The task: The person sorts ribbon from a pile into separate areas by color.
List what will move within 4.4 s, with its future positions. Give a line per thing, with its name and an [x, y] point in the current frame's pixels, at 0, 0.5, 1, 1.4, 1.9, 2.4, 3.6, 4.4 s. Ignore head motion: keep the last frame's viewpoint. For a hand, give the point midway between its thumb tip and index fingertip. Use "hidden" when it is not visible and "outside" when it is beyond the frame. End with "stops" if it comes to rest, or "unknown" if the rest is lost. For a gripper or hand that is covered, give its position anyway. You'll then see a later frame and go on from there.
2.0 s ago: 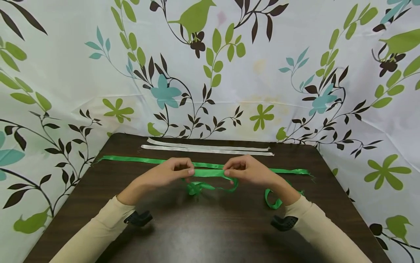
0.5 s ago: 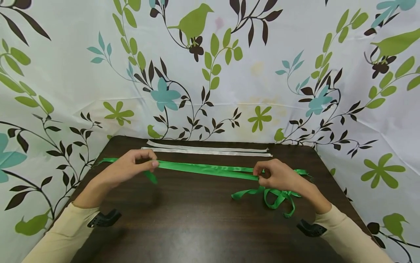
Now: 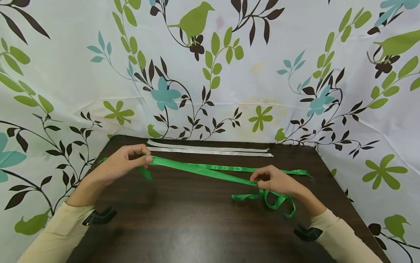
green satin ribbon: [203, 172] [208, 168] [209, 163] [208, 160] [208, 159] [206, 161] [194, 166] [193, 166]
left hand: [145, 162] [142, 159] [133, 154] [128, 154] [127, 155] [128, 157] [107, 165] [103, 161]
right hand: [255, 186] [255, 183] [265, 179] [274, 173] [277, 172] [278, 171] [275, 177] [278, 175]

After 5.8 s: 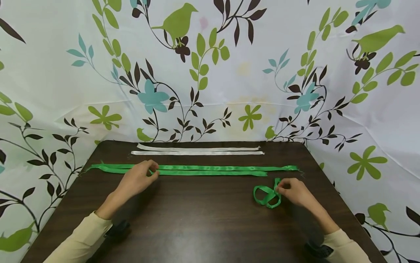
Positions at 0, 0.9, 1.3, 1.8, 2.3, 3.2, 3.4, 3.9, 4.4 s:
green satin ribbon: [269, 195] [259, 193] [243, 193] [240, 192] [227, 187] [207, 177] [202, 176] [194, 175] [189, 175]
left hand: [154, 172] [203, 183] [232, 195] [228, 204] [201, 192] [147, 182] [136, 179] [115, 171] [111, 173]
right hand: [277, 192] [259, 185] [248, 193] [250, 194] [258, 189] [264, 179] [265, 179] [266, 179] [261, 179]

